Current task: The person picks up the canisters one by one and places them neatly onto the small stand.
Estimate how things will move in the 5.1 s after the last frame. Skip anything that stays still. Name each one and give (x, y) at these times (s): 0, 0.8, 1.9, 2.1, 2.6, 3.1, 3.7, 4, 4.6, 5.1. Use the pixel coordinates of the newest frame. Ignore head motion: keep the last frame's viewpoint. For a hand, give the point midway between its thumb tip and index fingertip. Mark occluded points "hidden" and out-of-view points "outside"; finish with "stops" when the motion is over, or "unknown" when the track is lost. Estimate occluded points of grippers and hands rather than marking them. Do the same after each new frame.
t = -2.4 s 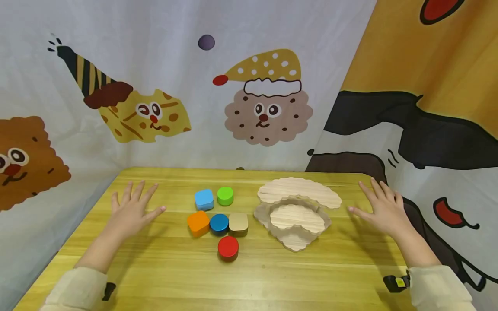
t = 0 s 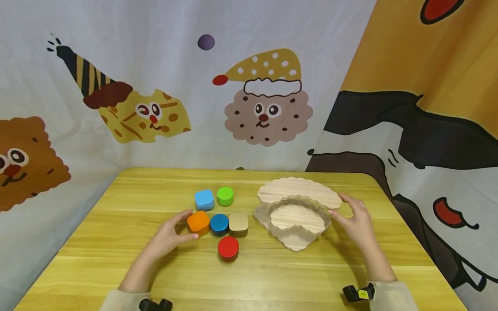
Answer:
orange square canister: (198, 224) (198, 223) (195, 217) (196, 215) (204, 211) (217, 207) (237, 201) (251, 200) (277, 198) (299, 195)
left hand: (196, 224) (198, 223) (193, 218) (194, 217) (202, 211) (216, 207) (237, 201) (252, 200) (279, 197) (301, 194)

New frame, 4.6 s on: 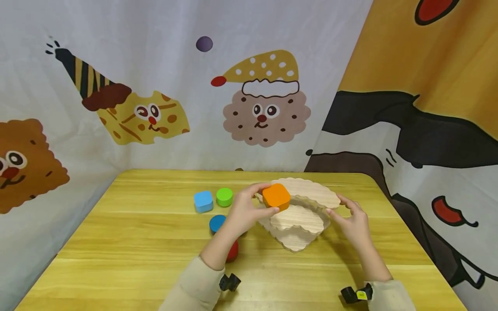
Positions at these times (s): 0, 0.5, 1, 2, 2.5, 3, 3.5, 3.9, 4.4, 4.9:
orange square canister: (276, 198) (298, 194) (313, 190) (331, 188) (331, 191) stops
left hand: (278, 197) (300, 194) (315, 188) (334, 187) (334, 189) (334, 190) (330, 187) (325, 188) (313, 197) (293, 209)

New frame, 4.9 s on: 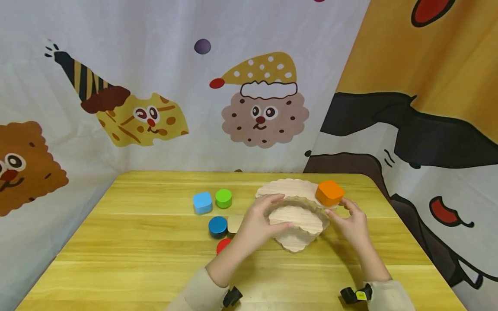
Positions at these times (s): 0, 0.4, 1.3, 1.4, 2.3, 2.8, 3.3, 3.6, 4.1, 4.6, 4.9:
red round canister: (223, 246) (223, 246) (223, 246) (223, 246) (223, 246) (227, 251) (228, 253) (229, 253) (231, 248) (236, 242) (241, 236)
left hand: (292, 210) (272, 217) (241, 234) (239, 238) (230, 250) (230, 251) (230, 252) (231, 253) (234, 249) (240, 242) (246, 235)

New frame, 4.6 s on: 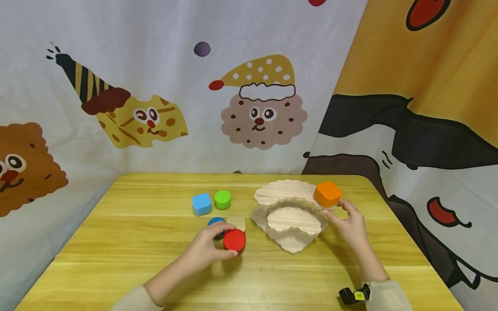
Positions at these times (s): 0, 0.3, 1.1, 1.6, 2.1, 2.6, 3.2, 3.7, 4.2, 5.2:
red round canister: (234, 241) (240, 235) (258, 216) (270, 205) (282, 194) (292, 185) (299, 182) (301, 184) stops
left hand: (238, 242) (244, 235) (263, 214) (275, 203) (286, 192) (297, 182) (304, 179) (307, 181) (306, 181) (301, 177)

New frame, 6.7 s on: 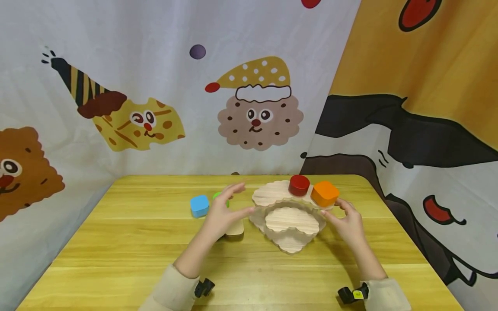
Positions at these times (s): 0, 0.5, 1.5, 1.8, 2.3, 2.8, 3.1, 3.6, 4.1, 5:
dark blue round canister: (215, 230) (215, 230) (215, 230) (215, 230) (215, 230) (215, 230) (213, 229) (211, 226) (216, 223) (232, 207)
left hand: (251, 197) (234, 204) (220, 222) (219, 225) (217, 228) (217, 229) (215, 227) (213, 225) (219, 221) (236, 205)

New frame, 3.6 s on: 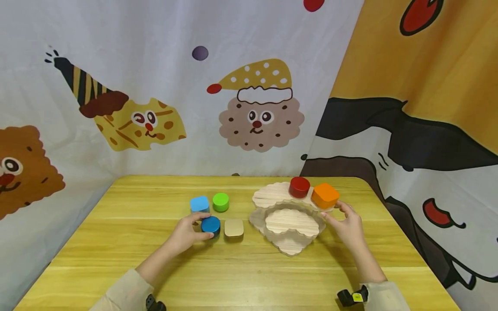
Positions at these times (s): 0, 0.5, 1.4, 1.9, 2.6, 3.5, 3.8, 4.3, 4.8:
dark blue round canister: (211, 227) (216, 224) (233, 208) (248, 198) (269, 188) (277, 187) stops
left hand: (213, 226) (219, 222) (237, 206) (253, 196) (272, 185) (282, 184) (282, 184) (265, 182) (241, 187)

